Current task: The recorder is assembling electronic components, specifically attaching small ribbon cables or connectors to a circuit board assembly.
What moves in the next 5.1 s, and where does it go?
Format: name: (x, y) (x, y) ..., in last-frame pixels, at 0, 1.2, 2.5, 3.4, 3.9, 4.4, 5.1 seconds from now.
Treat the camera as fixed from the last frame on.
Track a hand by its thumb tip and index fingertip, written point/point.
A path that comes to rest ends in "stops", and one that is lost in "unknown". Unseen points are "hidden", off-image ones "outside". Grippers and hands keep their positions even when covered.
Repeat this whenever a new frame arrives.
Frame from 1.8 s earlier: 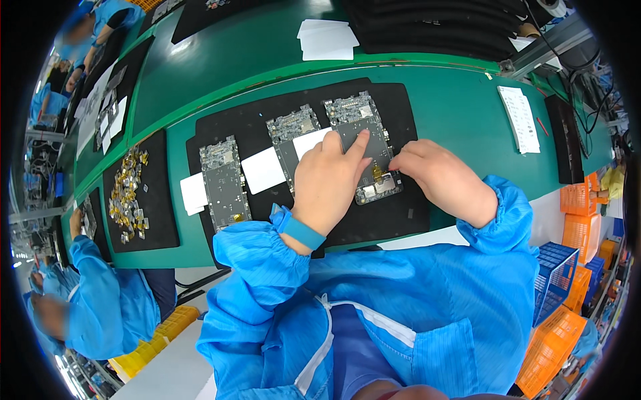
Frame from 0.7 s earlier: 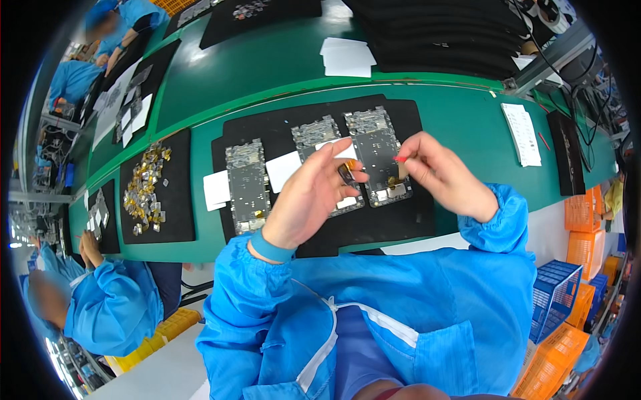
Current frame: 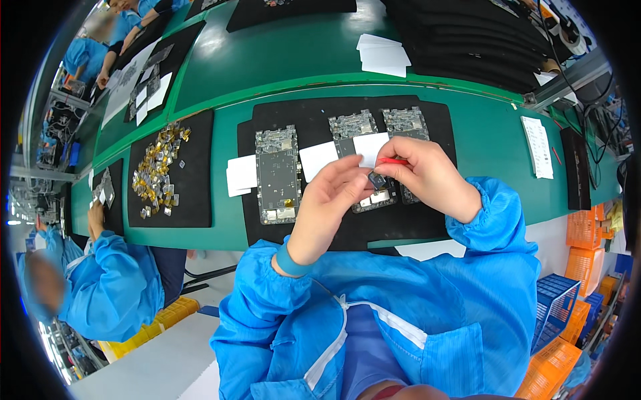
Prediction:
red pick tool: (393, 161) (379, 173) (375, 193) (388, 179) (395, 170) (368, 173) (305, 185)
small module with amber ribbon cable: (377, 179) (374, 179) hidden (372, 198) (368, 201) (368, 201) hidden
left hand: (355, 171)/(366, 163) (364, 222)/(360, 173) (363, 212)/(360, 178) (360, 180)/(367, 152) (226, 165)/(219, 149) (195, 134)/(189, 130) (181, 146)/(179, 139)
right hand: (378, 171)/(381, 164) (378, 184)/(378, 175) (379, 195)/(382, 189) (393, 202)/(390, 197) (406, 174)/(406, 170) (379, 177)/(377, 172) (308, 198)/(310, 184)

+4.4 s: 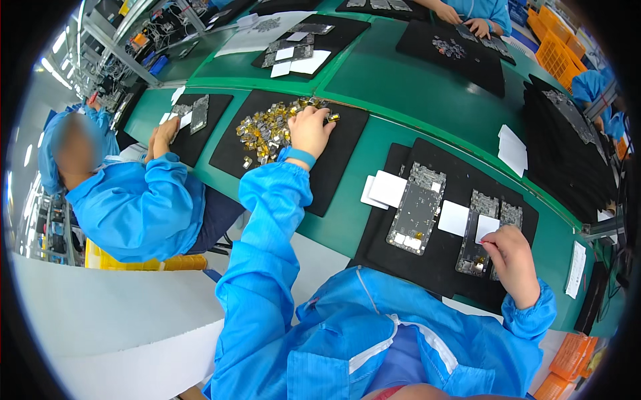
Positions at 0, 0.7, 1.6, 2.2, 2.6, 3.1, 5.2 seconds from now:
red pick tool: (483, 241) (455, 230) (462, 240) (462, 224) (440, 228) (429, 230) (410, 248)
small module with amber ribbon cable: hidden (318, 128) (444, 219) (432, 221) (420, 229) (411, 231) hidden
left hand: (332, 122)/(328, 114) (316, 125)/(316, 116) (441, 230)/(447, 220) (428, 233)/(434, 218) (415, 236)/(412, 205) (396, 254)/(403, 228) (399, 252)/(405, 230)
right hand: (489, 247)/(490, 243) (453, 241)/(458, 231) (451, 229)/(453, 221) (436, 228)/(440, 221) (424, 234)/(426, 223) (418, 233)/(419, 227) (418, 246)/(418, 238)

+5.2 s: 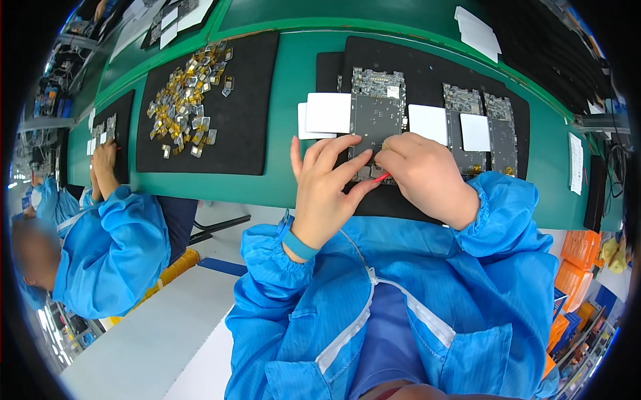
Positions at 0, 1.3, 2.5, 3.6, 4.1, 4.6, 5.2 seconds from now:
red pick tool: (382, 178) (394, 156) hidden hidden hidden hidden (511, 194)
black foam tray with circuit boards: (180, 17) (180, 17) outside (459, 181) (439, 137) stops
circuit board with white label: hidden hidden hidden (520, 123) (504, 109) stops
left hand: (370, 185)/(368, 156) (376, 125)/(387, 100) (183, 13)/(180, 20) (313, 231)/(315, 168) (320, 152)/(305, 120) (224, 80)/(200, 71) (204, 69)/(208, 61)
right hand: (391, 172)/(389, 162) (413, 159)/(409, 152) (535, 118)/(533, 115) (552, 159)/(533, 138) (531, 162)/(532, 150) (538, 162)/(536, 156) (501, 196)/(501, 187)

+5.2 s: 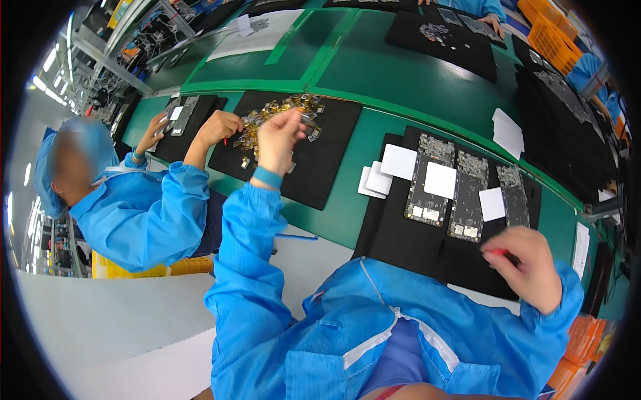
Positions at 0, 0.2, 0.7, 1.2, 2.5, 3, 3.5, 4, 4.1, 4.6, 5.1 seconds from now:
red pick tool: (498, 252) (445, 195) (447, 173) (452, 173) (435, 198) (431, 205) (433, 206) (457, 198) (461, 197) (485, 189) (477, 217)
small module with amber ribbon cable: hidden (369, 164) (421, 177) (427, 172) (428, 203) stops
small module with amber ribbon cable: hidden hidden (406, 174) (414, 187) (427, 178) (431, 179) (437, 180) (432, 182) (433, 181) (460, 187) (466, 218)
left hand: (300, 114)/(303, 109) (356, 154)/(363, 147) (395, 167)/(405, 165) (405, 167)/(420, 176) (417, 188)/(416, 184) (420, 185)/(426, 176) (423, 186)/(431, 177) (421, 187)/(428, 176) (421, 183)/(427, 173) (450, 202)/(450, 202) (455, 218)/(455, 212)
right hand: (490, 253)/(490, 247) (429, 210)/(430, 204) (425, 186)/(429, 182) (432, 177)/(437, 178) (434, 206)/(437, 200) (434, 210)/(440, 205) (436, 207)/(442, 198) (435, 213)/(437, 206) (434, 212)/(438, 204) (457, 206)/(455, 189) (469, 223)/(472, 217)

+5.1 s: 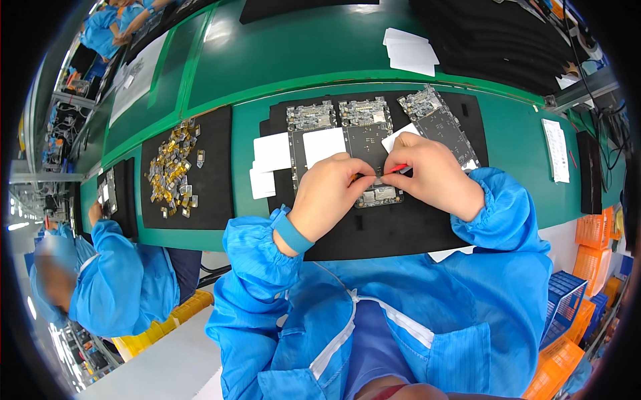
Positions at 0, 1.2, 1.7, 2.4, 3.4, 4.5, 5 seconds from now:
red pick tool: (399, 168) (394, 200) (410, 189) (438, 170) (486, 151) hidden hidden
circuit board with white label: (441, 128) (441, 128) (441, 128) (441, 128) (441, 128) (456, 136) (463, 137)
small module with amber ribbon cable: (378, 180) (380, 200) (381, 198) (381, 198) hidden hidden hidden
small module with amber ribbon cable: hidden hidden hidden (345, 170) (465, 160) (458, 168) (458, 168)
left hand: (370, 181)/(369, 173) (368, 198)/(371, 193) (367, 166)/(376, 140) (327, 119)/(373, 139) (445, 184)/(441, 160) (442, 166)/(446, 143) (423, 151)/(432, 131)
right hand: (391, 179)/(393, 171) (398, 203)/(399, 196) (385, 191)/(389, 179) (413, 190)/(422, 165) (468, 155)/(468, 152) (459, 157)/(467, 146) (446, 157)/(449, 155)

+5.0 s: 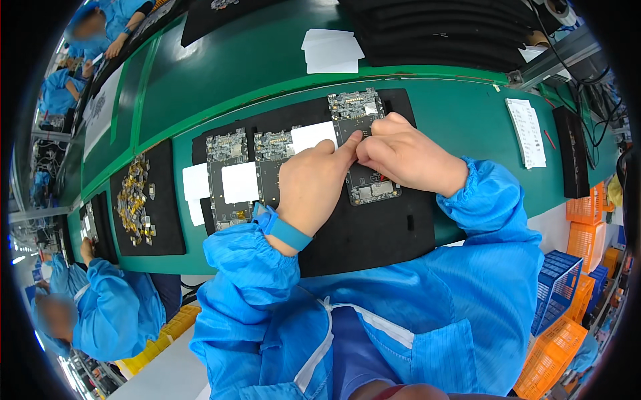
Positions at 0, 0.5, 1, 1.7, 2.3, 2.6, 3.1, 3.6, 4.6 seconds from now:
red pick tool: hidden (422, 170) (392, 193) (421, 158) (408, 161) (400, 165) (390, 175) (395, 182) (384, 175)
small module with amber ribbon cable: hidden (315, 163) (351, 185) (371, 175) (375, 170) (375, 172) (378, 177) stops
left hand: (348, 159)/(356, 135) (301, 118)/(338, 121) (293, 137)/(352, 136) (365, 178)/(364, 159) (364, 208)/(361, 164) unknown
right hand: (371, 163)/(372, 161) (387, 184)/(397, 159) (353, 199)/(353, 177) (376, 176)/(376, 169) (382, 169)/(381, 163) (382, 171)/(381, 166) (389, 170)/(385, 167) (392, 174)/(387, 171) (403, 178)/(399, 174)

